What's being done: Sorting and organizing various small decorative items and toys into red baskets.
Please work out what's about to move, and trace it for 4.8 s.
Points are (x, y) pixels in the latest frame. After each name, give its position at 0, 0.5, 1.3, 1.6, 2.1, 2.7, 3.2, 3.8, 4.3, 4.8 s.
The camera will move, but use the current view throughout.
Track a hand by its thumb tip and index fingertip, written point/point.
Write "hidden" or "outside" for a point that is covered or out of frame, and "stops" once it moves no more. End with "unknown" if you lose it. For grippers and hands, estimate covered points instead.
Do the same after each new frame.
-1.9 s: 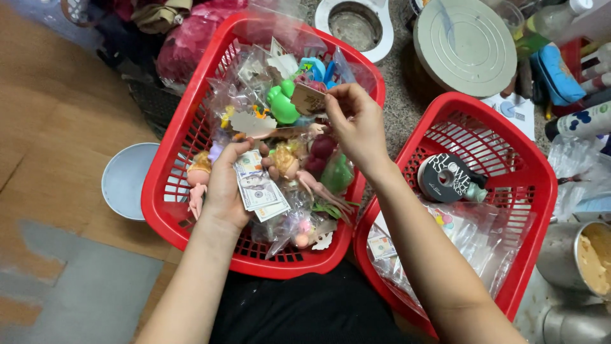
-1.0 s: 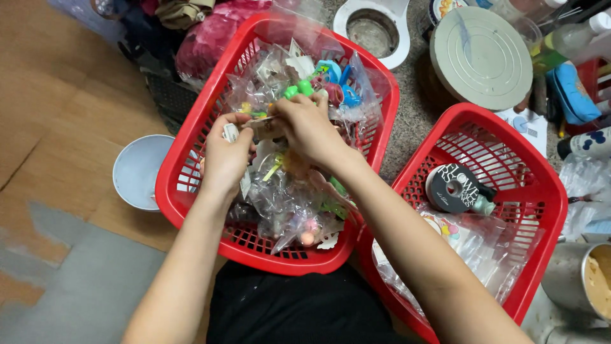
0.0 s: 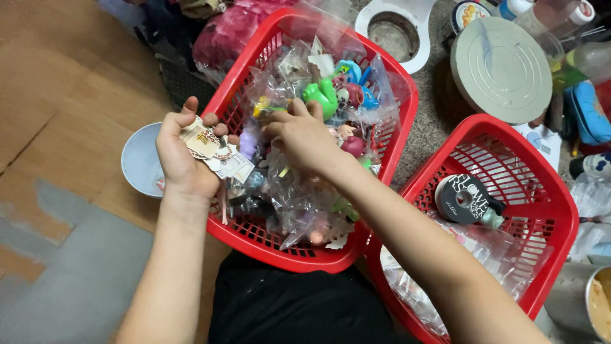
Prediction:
small bunch of play dollar bills: (231, 164) (242, 168) (443, 255) (443, 255) hidden hidden hidden hidden hidden hidden
printed paper cake topper: (203, 141) (219, 138) (485, 206) (402, 243) (393, 240) (403, 249) stops
light blue plastic toy: (347, 72) (347, 72) (347, 72) (347, 72) (347, 72) (347, 72) (347, 72) (347, 72) (348, 69) (361, 75)
green dinosaur toy: (322, 97) (322, 97) (322, 97) (322, 97) (322, 97) (322, 97) (322, 97) (322, 97) (306, 124) (288, 154)
blonde plastic doll: (321, 163) (321, 163) (321, 163) (321, 163) (321, 163) (322, 169) (287, 175) (306, 179) stops
brown-haired plastic doll: (344, 133) (344, 133) (344, 133) (344, 133) (344, 133) (344, 133) (321, 139) (327, 156) (335, 158) (335, 158)
magenta bear toy: (352, 146) (352, 146) (352, 146) (352, 146) (352, 146) (349, 147) (336, 171) (319, 201) stops
blue and white paper cutouts: hidden hidden hidden hidden hidden (372, 86) (372, 86) (374, 90) (378, 91) (371, 102)
left hand: (192, 117)/(194, 100) (203, 109)/(219, 101) (397, 178)/(403, 156) (390, 181)/(400, 169) (328, 141)/(337, 125) (313, 178)/(311, 151) (298, 142)/(297, 127) (312, 170)/(315, 159) (364, 119)/(374, 97) (312, 139)/(304, 132)
right hand: (280, 141)/(268, 132) (283, 122)/(290, 117) (474, 216)/(481, 203) (399, 254)/(400, 242) (397, 240)/(414, 232) (343, 161)/(354, 128) (302, 213)/(285, 190) (354, 121)/(372, 87) (405, 111)/(425, 85) (405, 118)/(405, 102)

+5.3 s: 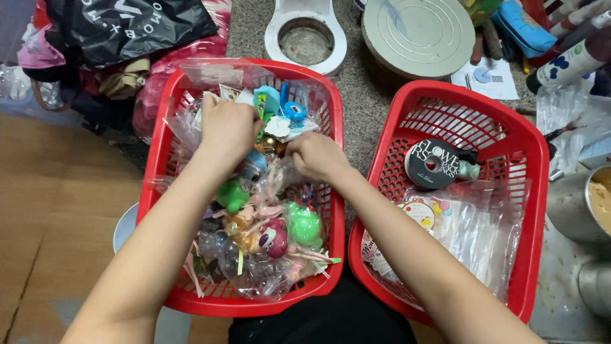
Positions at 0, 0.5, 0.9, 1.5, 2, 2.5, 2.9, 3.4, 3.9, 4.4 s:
light blue plastic toy: (267, 98) (267, 98) (267, 98) hidden hidden (273, 70) (195, 84) (19, 204) hidden hidden
blue and white paper cutouts: (289, 118) (289, 118) (289, 113) (298, 111) (298, 111) (293, 115) (284, 115) (276, 114) stops
left hand: (261, 125)/(249, 125) (239, 121)/(229, 115) (236, 124)/(230, 118) (296, 98)/(284, 73) (283, 94)/(283, 78) (276, 88)/(280, 59) (218, 111)/(180, 59) (27, 203)/outside (116, 163)/(111, 149) (181, 165)/(183, 157)
right hand: (296, 162)/(291, 161) (294, 144)/(296, 132) (289, 150)/(290, 127) (316, 117)/(315, 112) (318, 115)/(315, 113) (314, 116)/(311, 113) (302, 118)/(300, 112) (296, 109)/(292, 105) (295, 116)/(282, 107) (294, 114)/(282, 110)

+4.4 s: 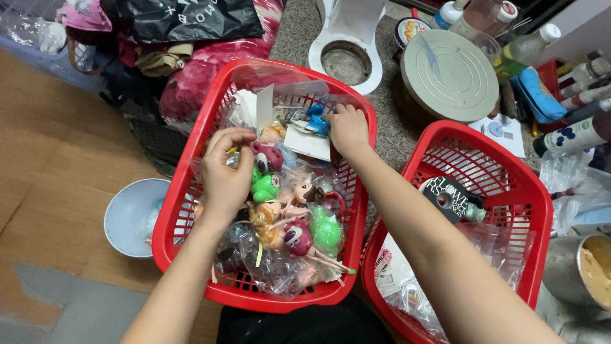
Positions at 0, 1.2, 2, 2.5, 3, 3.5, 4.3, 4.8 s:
thick stack of play dollar bills: (307, 143) (307, 143) (334, 146) (387, 158) (386, 179) (402, 220) (383, 260) (385, 256)
play dollar bills with clear wrapper: (289, 113) (289, 113) (289, 113) hidden hidden hidden (305, 132) (348, 133)
left hand: (246, 146)/(250, 138) (165, 149)/(152, 135) (323, 146)/(328, 140) (297, 125)/(292, 106) (337, 118)/(341, 112) (391, 173)/(399, 163) (306, 152)/(298, 136) (330, 139)/(321, 131)
right hand: (335, 125)/(325, 120) (355, 151)/(354, 146) (346, 159)/(358, 130) (407, 166)/(409, 161) (412, 190)/(416, 184) (434, 223)/(451, 203) (405, 264)/(429, 258) (412, 268)/(453, 247)

